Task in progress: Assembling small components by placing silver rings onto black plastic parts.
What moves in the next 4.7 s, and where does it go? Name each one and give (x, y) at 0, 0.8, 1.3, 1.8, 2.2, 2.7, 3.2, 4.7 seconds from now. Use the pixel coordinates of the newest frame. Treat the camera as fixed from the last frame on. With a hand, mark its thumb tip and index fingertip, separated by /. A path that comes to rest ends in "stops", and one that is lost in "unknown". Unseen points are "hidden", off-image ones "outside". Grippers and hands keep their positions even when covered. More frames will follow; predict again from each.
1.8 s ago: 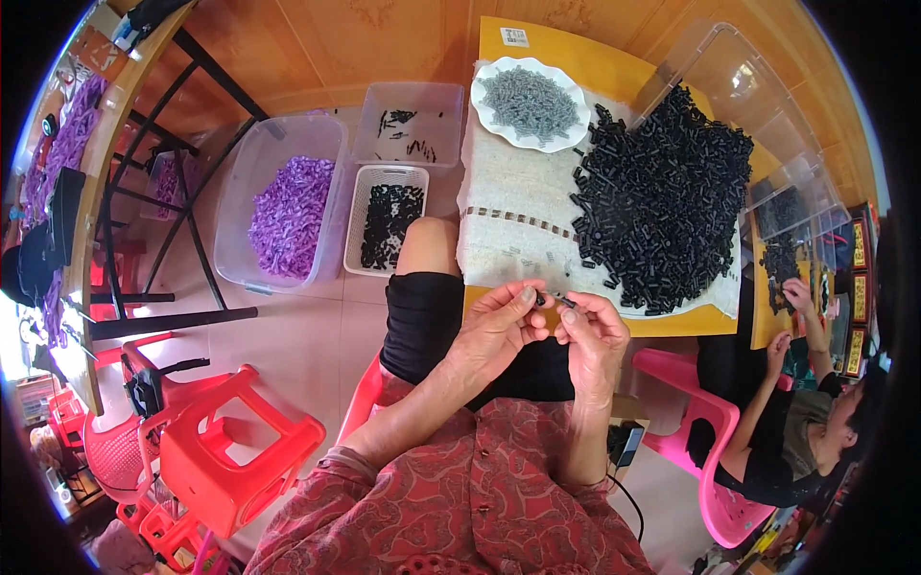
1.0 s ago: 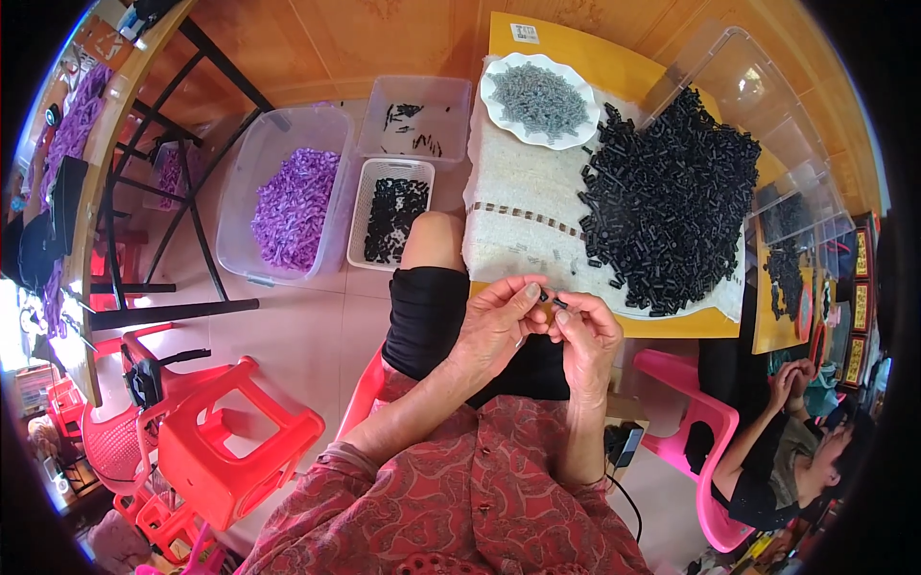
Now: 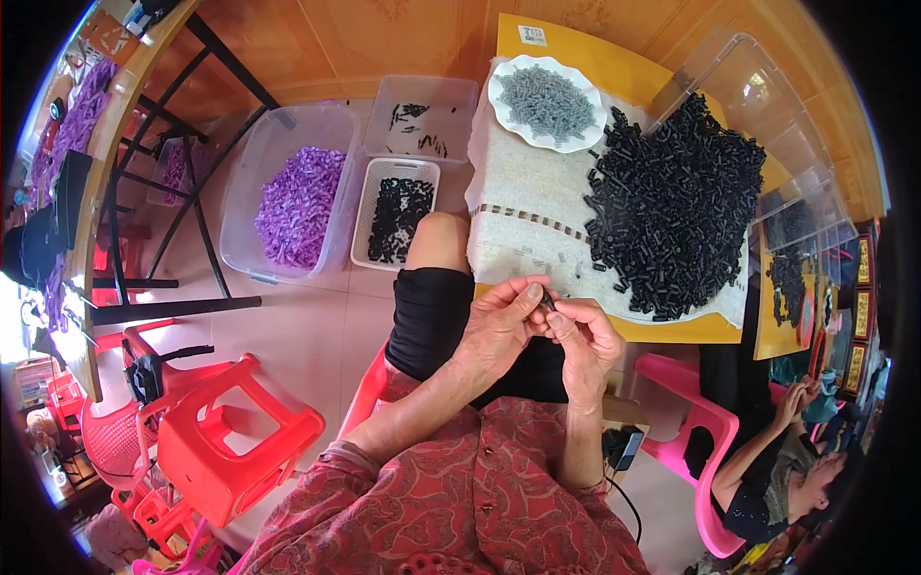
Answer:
left hand: (531, 289)/(545, 279) (535, 296)/(552, 278) (533, 296)/(548, 282) (534, 295)/(549, 284) (533, 294)/(548, 285) (539, 301)/(552, 290) (539, 304)/(552, 280) (541, 333)/(559, 288)

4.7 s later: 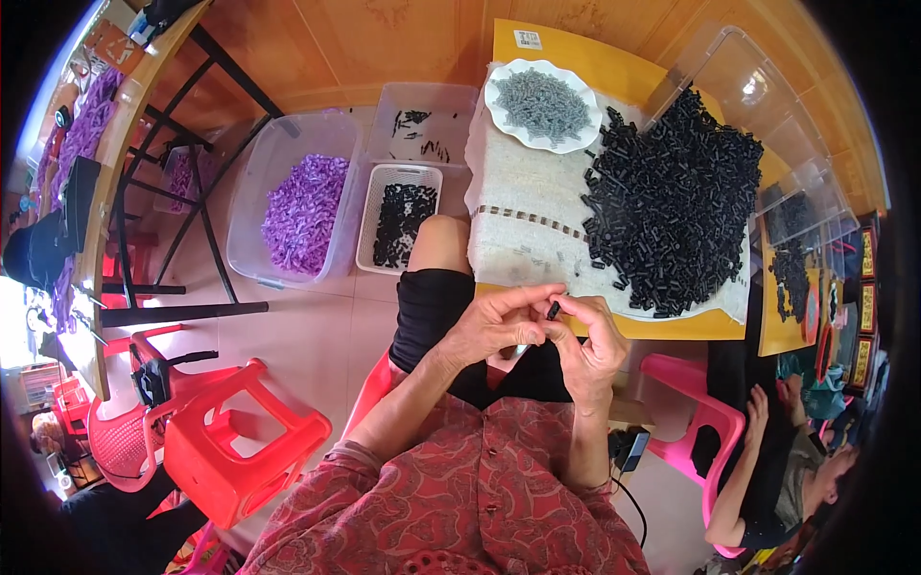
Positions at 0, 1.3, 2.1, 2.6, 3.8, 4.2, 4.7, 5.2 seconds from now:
small black plastic part: (554, 308) (545, 294) (538, 298) (534, 299) hidden hidden hidden hidden
small black plastic part: (553, 313) (546, 298) (539, 303) (533, 305) hidden hidden hidden hidden
left hand: (540, 330)/(557, 286) (532, 292)/(548, 272) (525, 301)/(540, 279) (520, 300)/(529, 282) (465, 287)/(474, 270) (369, 229)/(370, 227) (493, 274)/(495, 267) (539, 281)/(542, 276)
right hand: (542, 322)/(565, 301) (546, 309)/(553, 286) (542, 312)/(549, 298) (527, 319)/(546, 292) (495, 331)/(500, 304) (430, 491)/(420, 479) outside (489, 568)/(469, 562)

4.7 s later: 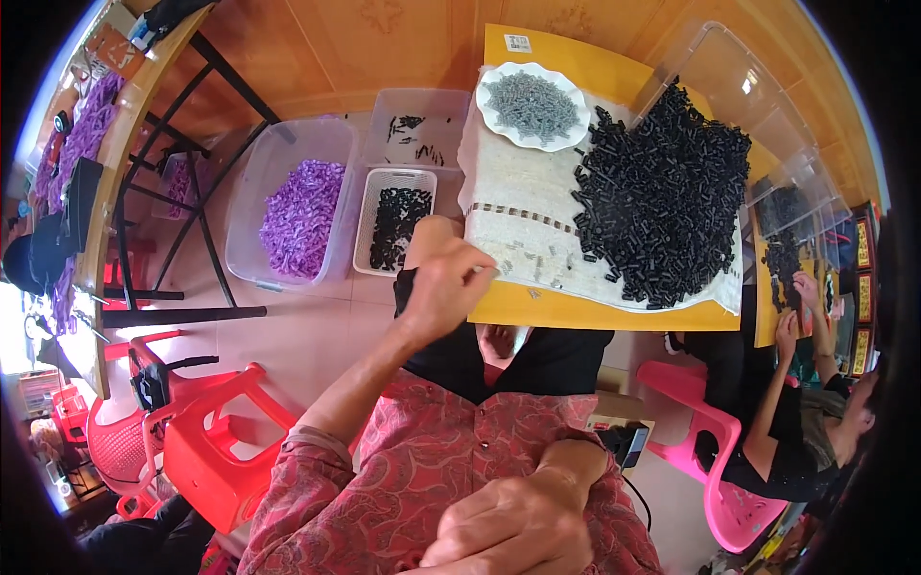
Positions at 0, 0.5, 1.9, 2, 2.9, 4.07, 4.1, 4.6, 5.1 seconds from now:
small black plastic part: hidden hidden (588, 257) (590, 258) (556, 280) (551, 282) (551, 282) (550, 283) (542, 285)
left hand: (487, 270)/(489, 263) (533, 277)/(535, 271) (535, 266)/(544, 261) (536, 270)/(546, 262) (540, 277)/(550, 266) (532, 276)/(541, 267) (532, 276)/(541, 267) (534, 277)/(541, 270) (531, 283)/(542, 278)
right hand: outside (491, 554)/(469, 546) (598, 266)/(600, 256) (596, 266)/(600, 257) (561, 291)/(566, 274) (562, 289)/(555, 277) (562, 289)/(555, 277) (559, 290)/(554, 278) (550, 289)/(548, 287)

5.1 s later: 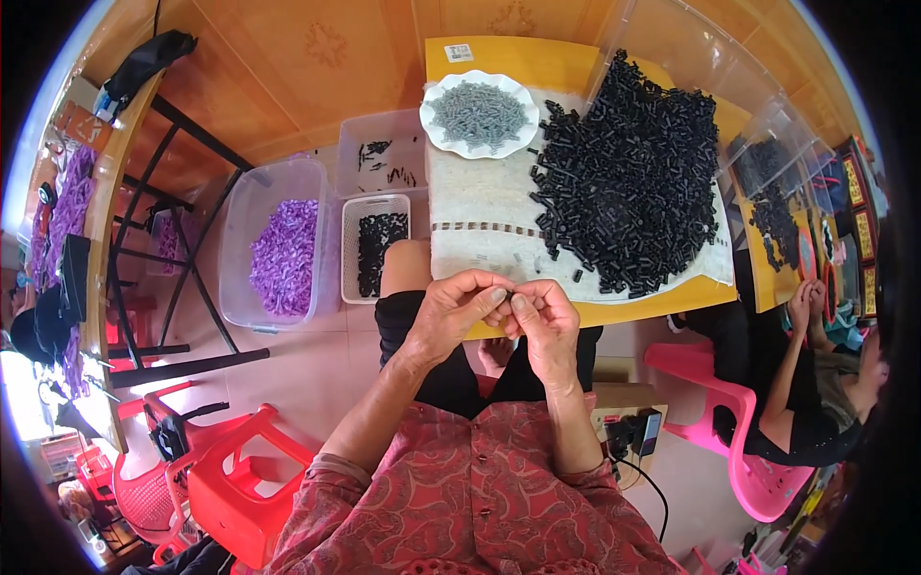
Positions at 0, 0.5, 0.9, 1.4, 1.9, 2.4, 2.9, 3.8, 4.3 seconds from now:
small black plastic part: hidden hidden hidden (558, 260) (534, 290) (510, 301) (508, 304) (511, 308) (509, 312)
left hand: (497, 294)/(509, 288) (498, 299)/(510, 290) (499, 300)/(508, 285) (492, 298)/(502, 282) (493, 298)/(503, 277) (486, 299)/(496, 278) (488, 304)/(494, 282) (491, 311)/(498, 286) (492, 315)/(496, 295)
right hand: (518, 298)/(516, 295) (513, 300)/(516, 298) (559, 265)/(566, 262) (557, 268)/(563, 263) (537, 298)/(541, 285) (514, 310)/(521, 304) (510, 313)/(519, 310) (519, 315)/(523, 317) (510, 320)/(520, 323)

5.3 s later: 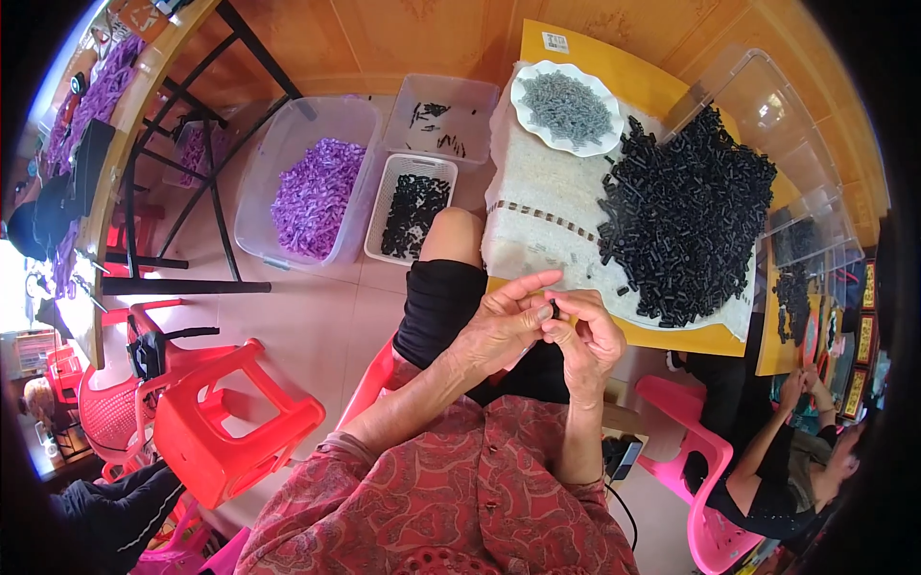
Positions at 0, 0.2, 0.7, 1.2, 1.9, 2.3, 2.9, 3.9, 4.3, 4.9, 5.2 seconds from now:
left hand: (544, 309)/(558, 271) (543, 307)/(559, 279) (539, 301)/(561, 278) (542, 297)/(557, 275) (398, 200)/(395, 200) (497, 237)/(495, 228) (615, 295)/(612, 288) (499, 278)/(512, 262) (494, 277)/(505, 262) (493, 283)/(504, 263) (506, 288)/(519, 269)
right hand: (544, 324)/(559, 305) (544, 319)/(562, 310) (542, 320)/(562, 304) (544, 318)/(560, 300) (514, 315)/(521, 305) (576, 313)/(580, 312) (632, 312)/(636, 312) (569, 284)/(570, 275) (552, 266)/(553, 259) (549, 261)/(548, 253) (545, 285)/(549, 280)

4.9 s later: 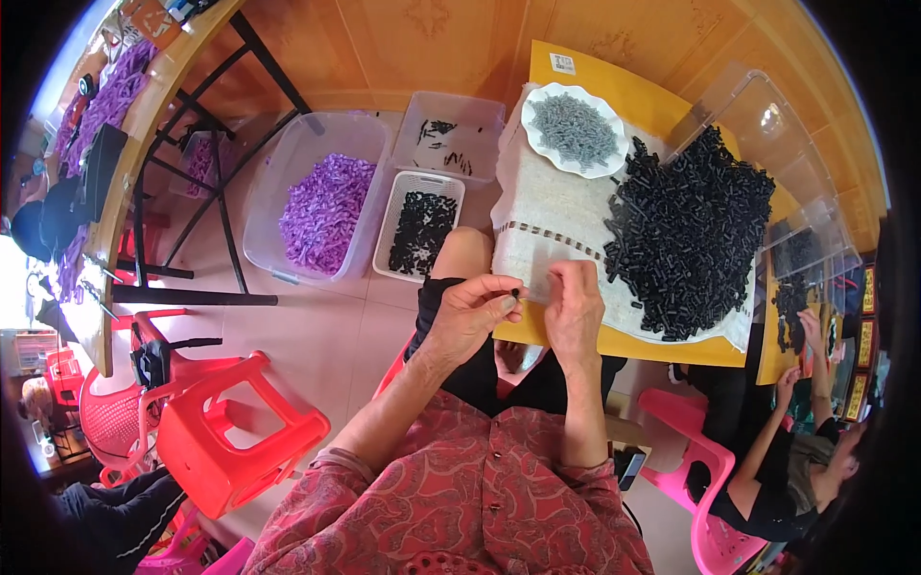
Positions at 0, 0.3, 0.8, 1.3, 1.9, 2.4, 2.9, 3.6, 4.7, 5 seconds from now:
small black plastic part: (515, 293) (524, 299) (533, 304) (533, 312) (534, 320) (534, 319) (532, 315) (533, 313) stops
small black plastic part: hidden hidden hidden hidden hidden hidden hidden (612, 275) (555, 317) (550, 316)
left hand: (504, 301)/(515, 282) (517, 306)/(529, 287) (521, 311)/(530, 298) (521, 311)/(534, 303) (522, 318)/(534, 311) (520, 317)/(533, 311) (518, 314)/(532, 308) (520, 314)/(533, 306) (525, 315)/(540, 302) (525, 313)/(540, 299)
right hand: (557, 279)/(557, 271) (554, 302)/(557, 298) (547, 312)/(549, 305) (544, 317)/(547, 309) (547, 322)/(549, 322) (633, 299)/(636, 294) (627, 288)/(631, 281) (610, 281)/(619, 269) (560, 329)/(565, 308) (557, 330)/(558, 315)

